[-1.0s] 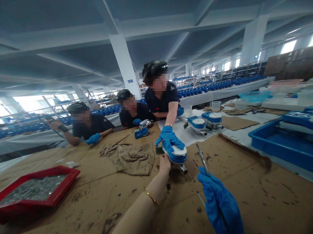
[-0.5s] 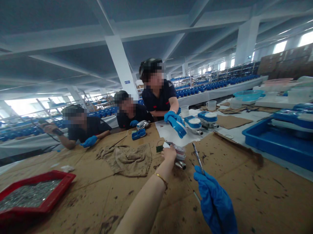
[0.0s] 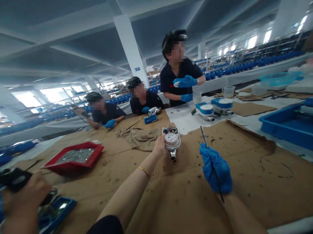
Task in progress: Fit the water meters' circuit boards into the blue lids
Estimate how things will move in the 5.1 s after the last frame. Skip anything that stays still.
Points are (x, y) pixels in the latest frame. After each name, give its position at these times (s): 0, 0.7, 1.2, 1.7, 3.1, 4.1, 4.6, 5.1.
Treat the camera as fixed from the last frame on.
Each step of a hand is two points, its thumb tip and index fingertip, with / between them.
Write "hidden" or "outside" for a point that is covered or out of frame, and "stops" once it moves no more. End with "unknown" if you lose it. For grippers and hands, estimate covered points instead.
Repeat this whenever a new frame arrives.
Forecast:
white water meter body: (172, 140) (122, 205) (117, 221) stops
green circuit board: hidden hidden (137, 161) (116, 177) (122, 184) (116, 206) (119, 201) (118, 211)
thin metal rod tool: (212, 164) (208, 170) (195, 170) (182, 170) (182, 154) (173, 166) (176, 165) hidden
left hand: (147, 138)/(148, 140) (4, 188)/(41, 174) (62, 168)/(70, 169) (136, 158)/(139, 164) (148, 172)/(148, 173) (152, 180)/(157, 182) (156, 168)/(154, 175) (157, 167)/(155, 175)
right hand: (204, 156)/(199, 149) (199, 164)/(194, 157) unknown

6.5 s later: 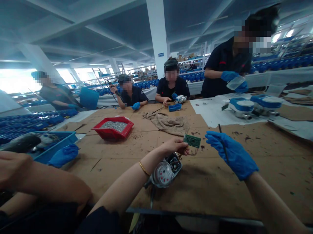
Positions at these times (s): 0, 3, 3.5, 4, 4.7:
green circuit board: (192, 141) (177, 143) (178, 143) (177, 143) (176, 142)
thin metal rod tool: (224, 144) (188, 146) (188, 147) (187, 148) (186, 143)
left hand: (191, 143)/(188, 151) (168, 152)/(167, 154) (173, 159)/(170, 150) (175, 152)/(176, 149) (180, 151)/(181, 151)
right hand: (210, 140)/(207, 133) (180, 142)/(180, 135) unknown

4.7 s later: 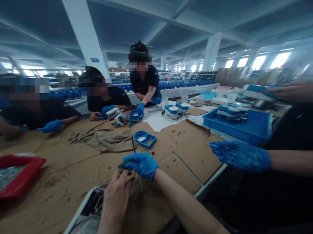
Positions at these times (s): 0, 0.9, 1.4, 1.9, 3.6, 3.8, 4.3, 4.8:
green circuit board: (125, 166) (122, 176) (114, 175) (116, 176) (128, 179) (128, 177) (134, 180) (136, 179)
thin metal rod tool: (136, 162) (139, 156) (140, 152) (149, 179) (146, 167) (155, 162) (159, 161) (159, 161)
blue meter lid: (145, 139) (141, 148) (139, 152) (145, 167) (134, 194) (135, 188) stops
left hand: (131, 177)/(133, 176) (122, 186)/(127, 186) (114, 188)/(118, 190) (116, 186)/(119, 190) (125, 195)/(128, 188) (124, 191)/(128, 185) (127, 187)/(132, 184) (127, 185)/(132, 183)

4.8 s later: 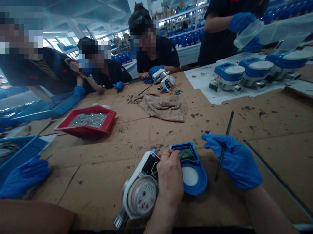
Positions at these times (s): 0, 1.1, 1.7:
thin metal rod tool: (224, 146) (225, 152) (233, 122)
right hand: (208, 142)/(206, 138) (209, 134)/(205, 122) (207, 131)/(204, 134)

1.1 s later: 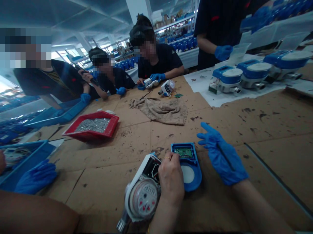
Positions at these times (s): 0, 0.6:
thin metal rod tool: (223, 155) (228, 125)
right hand: (207, 136)/(203, 125) (203, 134)/(202, 137)

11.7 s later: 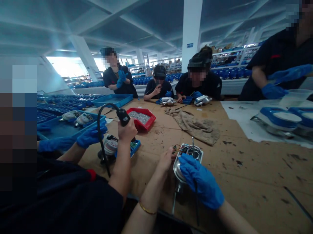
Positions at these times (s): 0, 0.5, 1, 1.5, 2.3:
thin metal rod tool: (195, 180) (246, 157) (243, 147) (228, 142) (243, 163)
white water meter body: (187, 162) (191, 165) (191, 165) (191, 165) (194, 162)
green circuit board: hidden (190, 129) (204, 132) (220, 136) (225, 148)
left hand: (153, 120)/(156, 126) (128, 113)/(142, 127) unknown
right hand: (183, 171)/(178, 159) (224, 141)/(221, 129) (219, 132)/(216, 119) (209, 137)/(208, 128) (227, 152)/(228, 140)

